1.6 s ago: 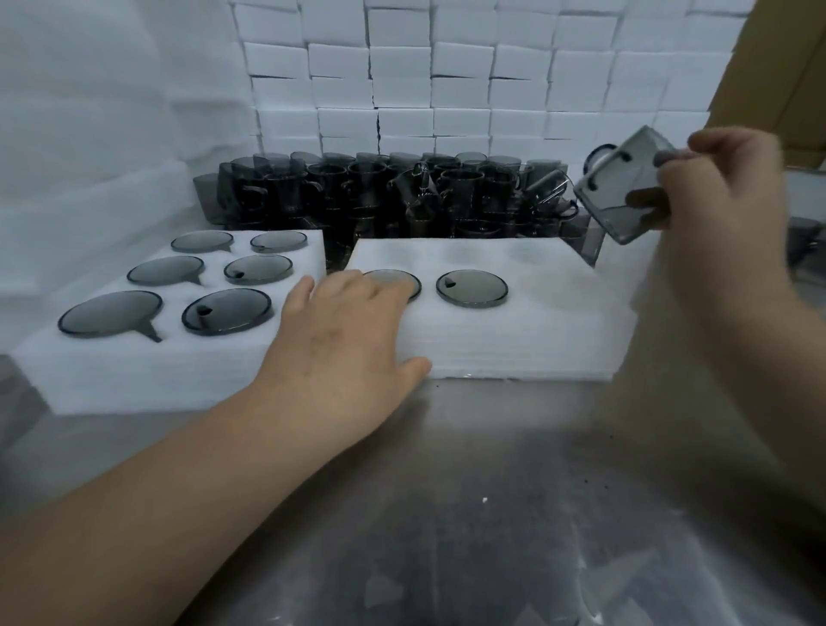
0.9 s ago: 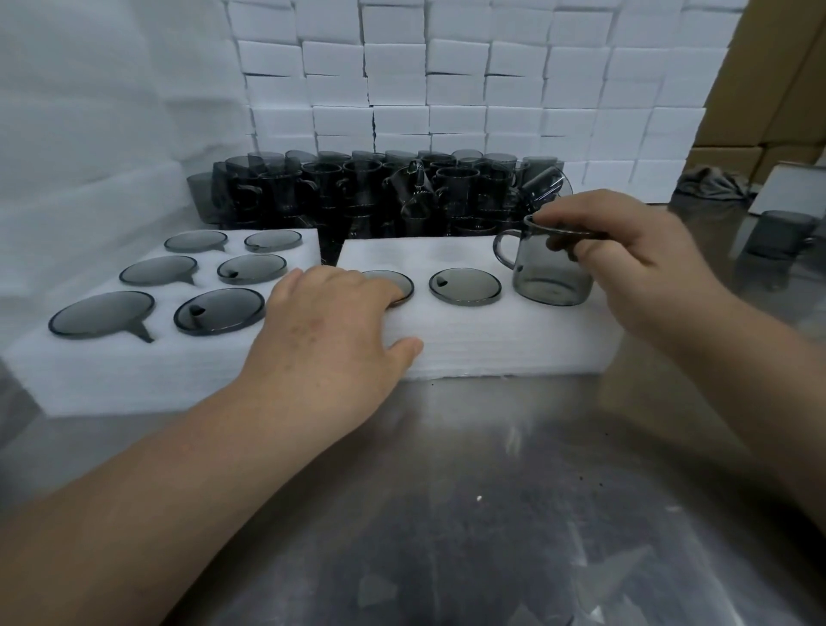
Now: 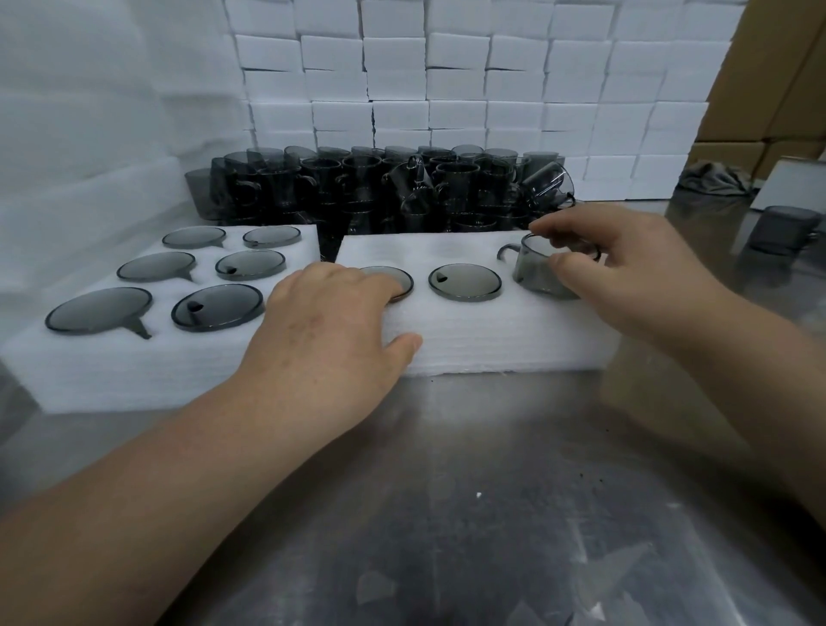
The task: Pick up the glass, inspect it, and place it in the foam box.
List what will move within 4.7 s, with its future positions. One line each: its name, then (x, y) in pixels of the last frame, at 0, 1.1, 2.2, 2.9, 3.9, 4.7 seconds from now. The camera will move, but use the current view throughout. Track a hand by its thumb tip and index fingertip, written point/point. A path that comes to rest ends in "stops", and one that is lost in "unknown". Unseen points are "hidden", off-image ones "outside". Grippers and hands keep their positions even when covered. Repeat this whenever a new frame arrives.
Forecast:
smoky glass mug: (550, 267) (540, 277) hidden (537, 279) stops
smoky glass mug: (410, 188) (410, 188) (410, 188) (414, 182) (394, 141) (413, 263)
left hand: (426, 318)/(418, 259) (424, 317)/(417, 259) (436, 327)/(413, 238) (432, 327)/(428, 244) (445, 308)/(407, 209) (465, 289)/(371, 159)
right hand: (542, 249)/(514, 220) (533, 257)/(499, 254) (509, 286)/(492, 261) (433, 189)/(419, 148) (408, 162)/(394, 83) (444, 292)/(448, 188)

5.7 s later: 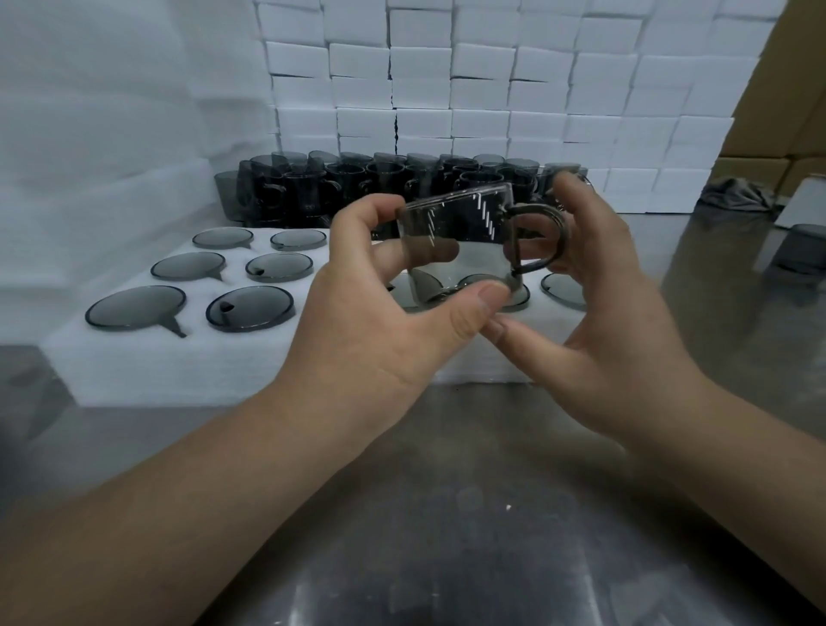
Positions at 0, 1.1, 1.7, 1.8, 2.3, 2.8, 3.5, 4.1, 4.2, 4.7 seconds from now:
smoky glass mug: (461, 245) (479, 255) (495, 259) (494, 264) (495, 259) (507, 254) (497, 258) (505, 281) (501, 283) (358, 191)
left hand: (515, 291)/(428, 198) (423, 222)/(472, 308) (465, 267)/(473, 256) (468, 272)/(473, 258) (467, 269)/(471, 252) (478, 264)/(453, 194) (499, 284)/(463, 175) (495, 283)/(494, 217) (498, 287)/(490, 230) (392, 189)/(328, 170)
right hand: (475, 326)/(543, 164) (484, 323)/(524, 187) (506, 299)/(547, 183) (506, 300)/(550, 188) (500, 301)/(543, 187) (512, 308)/(525, 193) (491, 312)/(523, 195) (477, 321)/(491, 226) (474, 328)/(478, 247) (477, 345)/(461, 272)

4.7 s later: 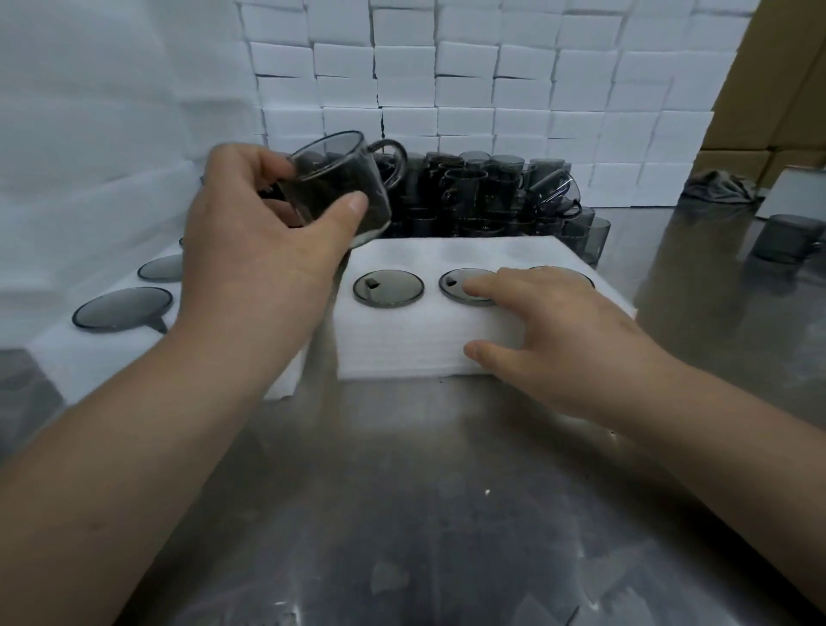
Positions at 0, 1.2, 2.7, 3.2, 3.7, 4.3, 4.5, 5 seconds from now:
smoky glass mug: (336, 191) (391, 231) (391, 260) hidden hidden (392, 247) stops
left hand: (369, 188)/(306, 171) (385, 250)/(406, 197) (411, 233)/(433, 213) (434, 233)/(421, 233) (414, 259)/(410, 244) (471, 302)/(431, 282) (464, 315)/(425, 273) (464, 313)/(426, 284)
right hand: (459, 338)/(443, 268) (461, 333)/(441, 276) (458, 334)/(441, 279) (459, 334)/(442, 278) (458, 333)/(441, 277) (458, 327)/(445, 284) (454, 326)/(442, 278) (468, 262)/(446, 206)

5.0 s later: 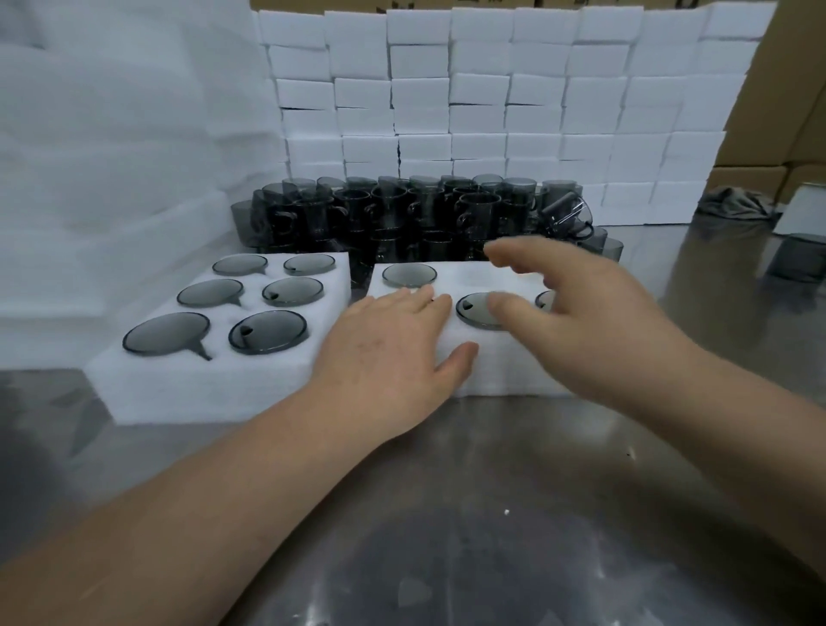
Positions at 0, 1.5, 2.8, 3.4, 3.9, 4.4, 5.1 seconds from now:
smoky glass mug: hidden (489, 239) (454, 295) (479, 296) (469, 290) (437, 276) (463, 279)
left hand: (480, 339)/(443, 308) (434, 285)/(390, 202) (452, 277)/(433, 215) (489, 350)/(455, 224) (490, 345)/(457, 232) (473, 317)/(423, 237) (472, 322)/(466, 258)
right hand: (484, 292)/(462, 239) (551, 238)/(514, 236) (494, 319)/(490, 270) (501, 309)/(509, 288) (537, 288)/(540, 249) (481, 335)/(472, 296) (501, 314)/(486, 234)

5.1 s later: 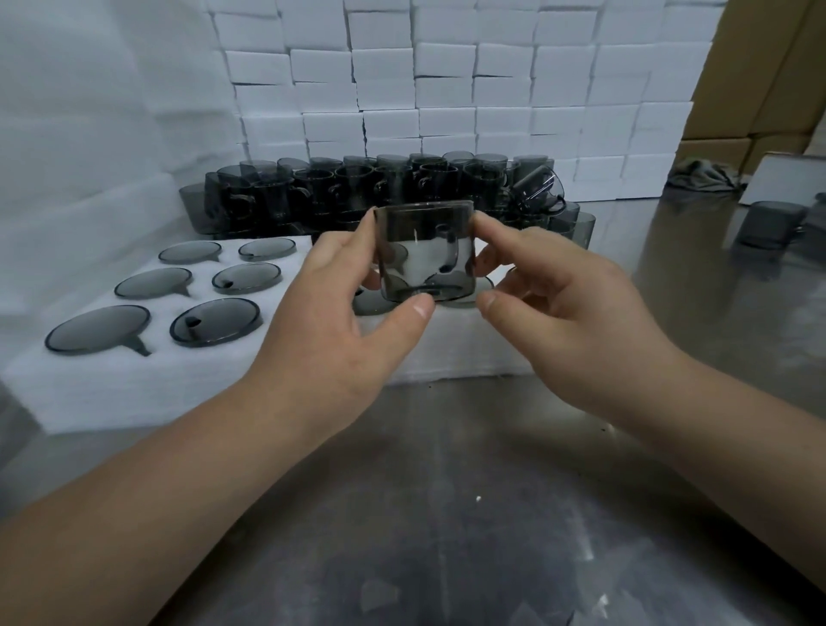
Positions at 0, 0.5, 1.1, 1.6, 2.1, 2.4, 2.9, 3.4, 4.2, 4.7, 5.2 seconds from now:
smoky glass mug: (426, 252) (431, 249) (399, 247) (340, 227) (432, 256) (437, 247) (368, 226) (354, 215) (416, 207) (441, 229) (446, 240)
left hand: (436, 298)/(429, 230) (437, 301)/(395, 178) (355, 213)/(397, 247) (255, 202)/(395, 226) (436, 251)/(424, 205) (434, 287)/(412, 184) (411, 260)/(334, 193) (392, 237)/(329, 155) (436, 217)/(413, 158) (424, 228)/(476, 199) (413, 222)/(487, 197)
right hand: (469, 288)/(448, 202) (474, 287)/(464, 190) (484, 266)/(490, 185) (474, 280)/(469, 224) (487, 276)/(487, 183) (470, 282)/(472, 187) (475, 271)/(473, 201) (521, 260)/(508, 242) (530, 265)/(511, 245) (519, 268)/(506, 255) (516, 265)/(503, 258)

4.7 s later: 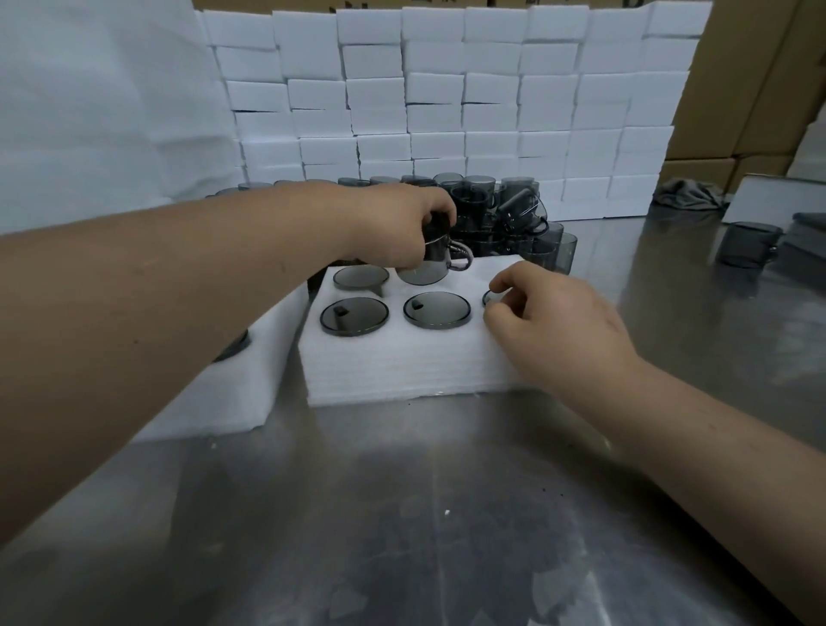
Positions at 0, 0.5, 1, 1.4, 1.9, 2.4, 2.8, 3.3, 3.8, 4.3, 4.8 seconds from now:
smoky glass mug: (425, 252) (431, 261) (434, 274) (441, 282) hidden hidden hidden (426, 274) stops
left hand: (407, 252)/(457, 224) (398, 245)/(468, 222) (439, 249)/(464, 231) (446, 259)/(458, 237) (448, 264)/(460, 247) (446, 271)/(455, 257) (452, 224)/(451, 261) (401, 296)/(374, 329) (429, 328)/(390, 296) stops
right hand: (494, 291)/(483, 278) (490, 289)/(480, 281) (488, 290)/(478, 285) (490, 290)/(478, 287) (490, 290)/(478, 288) (491, 291)/(479, 289) (491, 292)/(478, 290) (491, 291)/(479, 291) (497, 276)/(486, 272) (463, 237)/(444, 246) (453, 253)/(451, 266)

